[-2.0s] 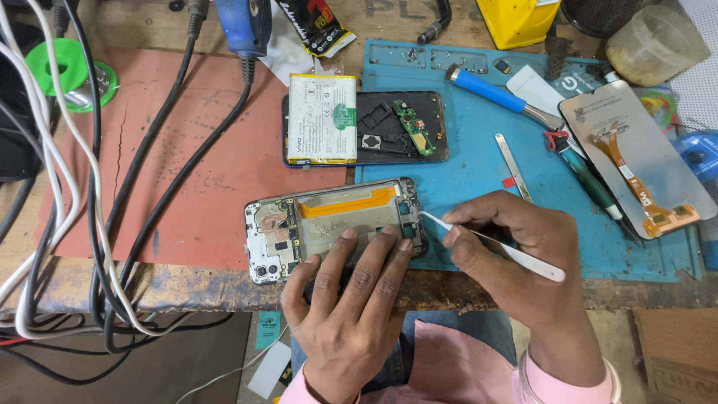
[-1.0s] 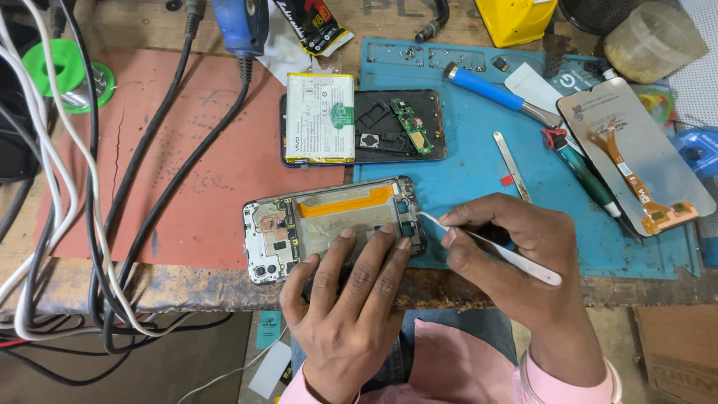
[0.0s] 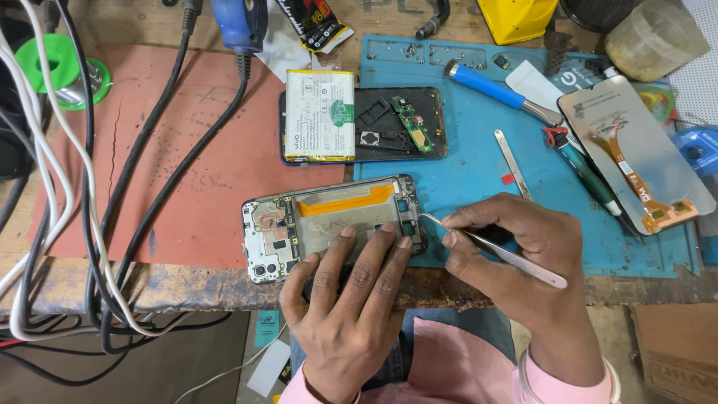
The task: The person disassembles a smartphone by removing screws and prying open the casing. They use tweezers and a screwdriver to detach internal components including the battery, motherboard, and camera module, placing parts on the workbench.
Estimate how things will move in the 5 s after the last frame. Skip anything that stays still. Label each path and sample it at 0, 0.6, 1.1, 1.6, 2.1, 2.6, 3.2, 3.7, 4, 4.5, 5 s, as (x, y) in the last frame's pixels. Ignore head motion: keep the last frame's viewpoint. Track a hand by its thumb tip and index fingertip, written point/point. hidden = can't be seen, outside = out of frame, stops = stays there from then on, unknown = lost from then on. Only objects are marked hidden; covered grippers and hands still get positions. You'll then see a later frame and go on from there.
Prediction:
right hand: (450, 248)/(454, 221) (448, 246)/(454, 219) (445, 247)/(452, 223) (451, 242)/(453, 214) (449, 240)/(450, 217) (449, 234)/(450, 217) (446, 232)/(447, 213) (446, 236)/(451, 209) stops

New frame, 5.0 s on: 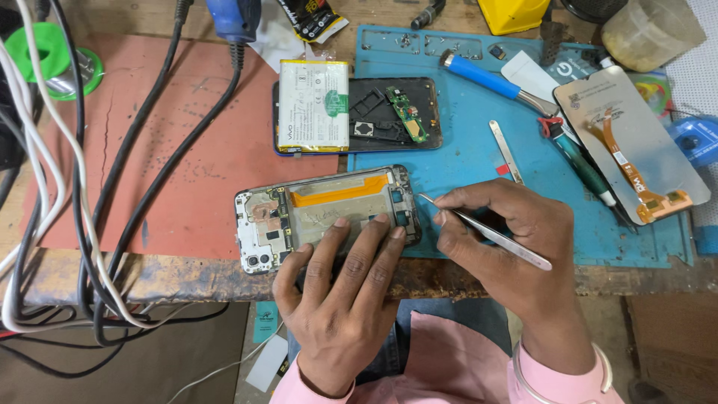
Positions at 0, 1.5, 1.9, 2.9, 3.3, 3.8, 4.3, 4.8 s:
curved silver tweezers: (487, 231) (489, 237) (487, 229) (488, 236) (485, 236) (487, 236) (522, 189) (467, 205)
left hand: (381, 263)/(399, 234) (373, 267)/(398, 234) (383, 265)/(398, 231) (376, 269)/(395, 234) (379, 263)/(399, 233) (377, 266)/(397, 233) (372, 273)/(396, 233) (372, 275)/(394, 230)
right hand: (443, 231)/(448, 201) (444, 228)/(446, 208) (444, 227)/(446, 204) (437, 231)/(439, 212) (439, 230)/(438, 209) (440, 231)/(439, 210) (479, 186)/(506, 169) (518, 108)/(521, 82)

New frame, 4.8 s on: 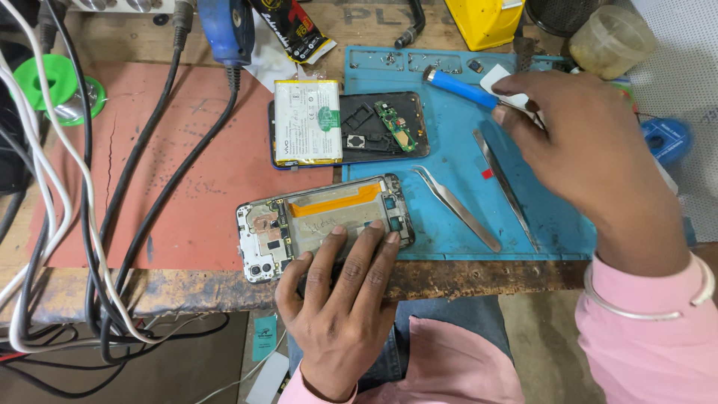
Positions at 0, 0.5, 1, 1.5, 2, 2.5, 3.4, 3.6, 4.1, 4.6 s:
blue-handled metal brush tool: (480, 98) (511, 52) (508, 172) (474, 248) (473, 253) (461, 227) (499, 282) (479, 230) (477, 219) (591, 202)
left hand: (370, 282)/(389, 236) (367, 286)/(389, 237) (370, 283)/(387, 236) (377, 271)/(390, 239) (382, 271)/(390, 239) (384, 269)/(391, 240) (388, 274)/(395, 239) (388, 272)/(396, 239) (390, 269)/(394, 238) (377, 274)/(393, 241)
right hand: (499, 117)/(500, 92) (516, 72)/(534, 41) (466, 177)/(474, 146) (431, 238)/(434, 208) (428, 254)/(431, 215) (425, 222)/(425, 191) (446, 273)/(439, 238) (448, 243)/(447, 206) (435, 216)/(436, 185) (541, 176)/(581, 168)

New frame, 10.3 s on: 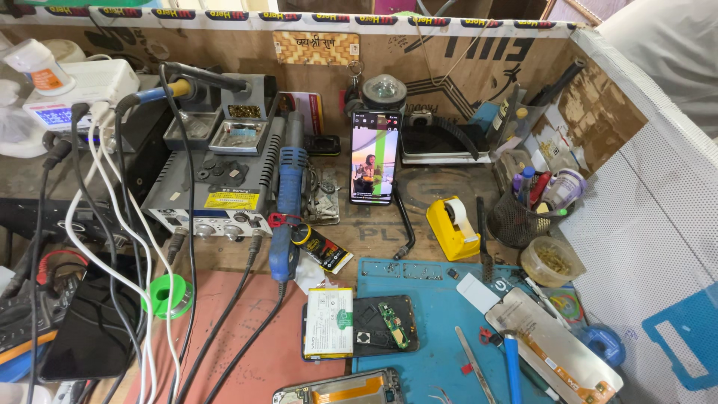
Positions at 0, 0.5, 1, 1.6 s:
curved silver tweezers: (447, 400) (447, 400) outside outside
opened phone chassis with orange flex cable: (339, 394) (339, 394) outside outside

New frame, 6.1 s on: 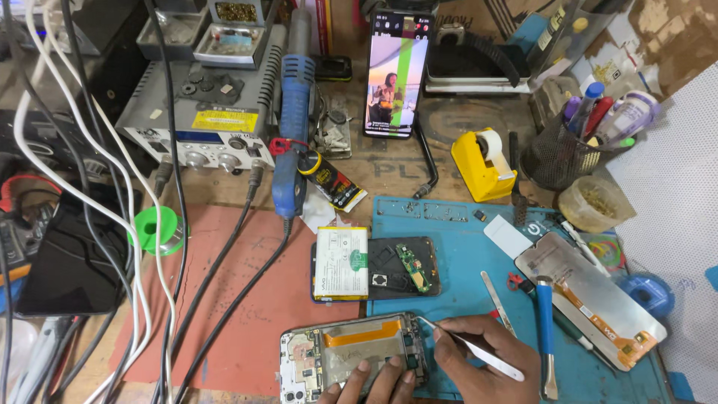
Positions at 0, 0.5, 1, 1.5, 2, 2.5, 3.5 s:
curved silver tweezers: (472, 347) (466, 353) (459, 355) (462, 357) (443, 354) (446, 354) (449, 355)
opened phone chassis with orange flex cable: (352, 358) (352, 357) (344, 354) (340, 363) (341, 348) stops
left hand: (399, 386)/(404, 374) (397, 383)/(405, 371) (395, 377)/(404, 367) outside/(395, 386) (314, 352)/(309, 331) (317, 363)/(324, 339) (312, 367)/(328, 343)
right hand: (441, 343)/(447, 330) (438, 347)/(443, 332) (433, 348)/(437, 334) (428, 349)/(438, 330) (419, 345)/(427, 331) stops

